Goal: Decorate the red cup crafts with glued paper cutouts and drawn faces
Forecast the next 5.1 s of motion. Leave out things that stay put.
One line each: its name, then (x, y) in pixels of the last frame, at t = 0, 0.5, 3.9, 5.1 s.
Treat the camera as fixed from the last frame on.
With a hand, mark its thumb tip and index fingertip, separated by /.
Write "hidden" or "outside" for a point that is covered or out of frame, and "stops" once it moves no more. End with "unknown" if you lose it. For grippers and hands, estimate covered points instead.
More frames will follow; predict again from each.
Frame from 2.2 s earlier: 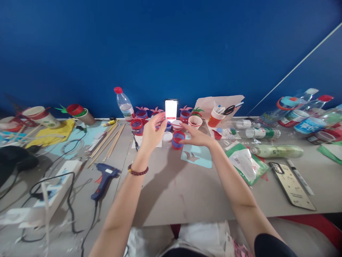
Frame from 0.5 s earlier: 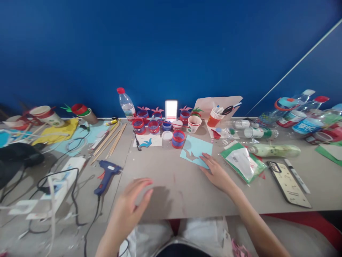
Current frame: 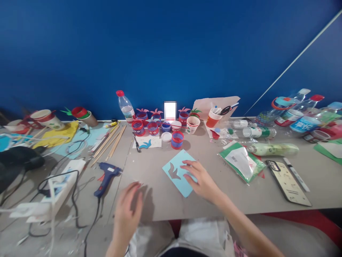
red cup craft with blue band: (177, 141) (177, 141) (183, 133) (183, 133)
left hand: (137, 196)/(143, 185) (179, 196)/(182, 182) unknown
right hand: (185, 179)/(179, 169) (180, 135)/(177, 134) (190, 128)/(190, 132) (190, 130)/(190, 132)

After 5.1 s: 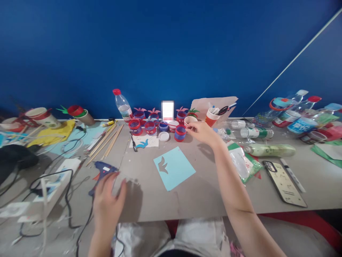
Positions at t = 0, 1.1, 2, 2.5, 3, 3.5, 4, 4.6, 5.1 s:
light blue paper sheet: (175, 168) (180, 174) (177, 163) stops
blue leaf-shaped paper cutout: (143, 144) (143, 144) (146, 145) (171, 154) (173, 156) (173, 156) (175, 158) stops
left hand: (121, 181)/(119, 173) (183, 172)/(182, 160) (178, 168)/(177, 159) (163, 154)/(165, 152) (163, 155)/(168, 151) (166, 157)/(170, 154) (171, 164)/(172, 162) (161, 157)/(160, 160) (172, 163)/(173, 163)
right hand: (187, 129)/(186, 132) (160, 146)/(157, 147) (152, 144)/(146, 143) (175, 153)/(171, 148) (179, 157)/(174, 153) stops

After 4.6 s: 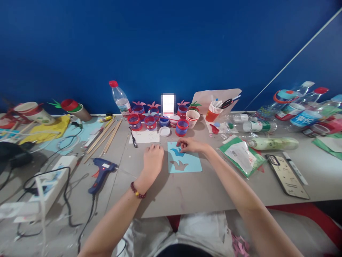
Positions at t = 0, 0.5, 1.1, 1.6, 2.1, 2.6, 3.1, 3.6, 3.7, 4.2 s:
black pen: (133, 138) (133, 138) (133, 138) (133, 139) (126, 139) (195, 130) (206, 131) (209, 130) (212, 130) (222, 133)
left hand: (162, 153)/(161, 155) (173, 158)/(175, 158) (183, 164)/(181, 162) (181, 163)/(181, 160) (181, 164)/(183, 161) (184, 165)/(182, 161) (184, 165)/(182, 159) (184, 165)/(181, 158) (184, 165)/(182, 158) (188, 169)/(182, 158)
right hand: (181, 152)/(178, 147) (179, 153)/(177, 147) (176, 149)/(175, 146) (131, 139)/(139, 140) (133, 143)/(135, 146) (191, 133)/(188, 138) (206, 133)/(203, 138) (207, 133)/(206, 137) (209, 133)/(206, 136) (208, 134)/(211, 134)

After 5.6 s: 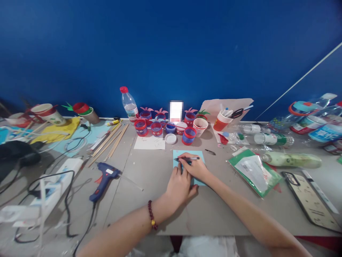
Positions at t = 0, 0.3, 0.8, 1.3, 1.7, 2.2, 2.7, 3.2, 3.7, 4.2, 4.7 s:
black pen: (188, 159) (189, 160) (191, 160) (191, 160) (192, 159) (192, 160) (191, 158) (191, 158) (191, 157) (194, 155) (193, 155)
left hand: (195, 185)/(190, 169) (195, 185)/(190, 168) (195, 184)/(190, 168) (195, 184)/(190, 170) (197, 185)/(189, 170) (198, 186)/(189, 168) (198, 185)/(189, 169) (198, 185)/(190, 169) (198, 185)/(190, 169) (196, 185)/(189, 169) (191, 176)/(188, 167)
right hand: (180, 159)/(177, 160) (181, 160)/(178, 161) (183, 160)/(181, 162) (183, 160)/(182, 163) (184, 160)/(183, 163) (184, 160)/(183, 163) (184, 160)/(184, 165) (184, 160)/(184, 164) (184, 160)/(184, 165) (184, 156)/(185, 160) (185, 154)/(184, 156)

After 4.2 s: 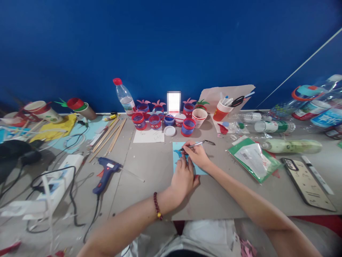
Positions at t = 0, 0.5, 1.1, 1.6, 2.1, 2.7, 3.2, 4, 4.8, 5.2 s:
black pen: (193, 146) (192, 146) (192, 144) (184, 147) (179, 150) (178, 149) (180, 149) hidden (181, 150) (180, 151)
left hand: (196, 174)/(189, 160) (191, 167)/(188, 158) stops
right hand: (183, 147)/(184, 151) (184, 146)/(183, 147) (184, 143)/(183, 145) (177, 147)/(174, 147) (175, 151)/(172, 152) (173, 147)/(168, 149) (177, 150)/(173, 152) unknown

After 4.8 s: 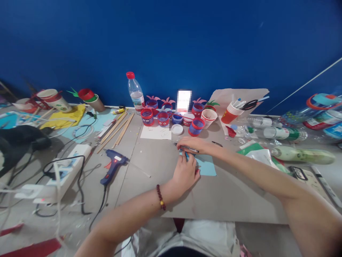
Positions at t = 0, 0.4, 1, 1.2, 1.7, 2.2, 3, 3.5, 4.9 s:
black pen: (188, 149) (187, 149) (192, 149) (191, 148) (195, 153) (193, 154) (179, 142) (180, 135) (195, 139)
left hand: (198, 169)/(193, 159) (198, 168)/(193, 158) (198, 168)/(192, 158) (198, 168)/(192, 158) (198, 168)/(192, 157) (198, 168)/(192, 157) (198, 168)/(192, 158) (198, 168)/(192, 160) (193, 161)/(189, 157)
right hand: (183, 150)/(179, 151) (183, 150)/(179, 151) (191, 147)/(183, 147) (188, 144)/(183, 146) (187, 145)/(187, 147) (186, 146)/(185, 147) (172, 142)/(170, 143) (168, 134)/(166, 138) (182, 138)/(188, 144)

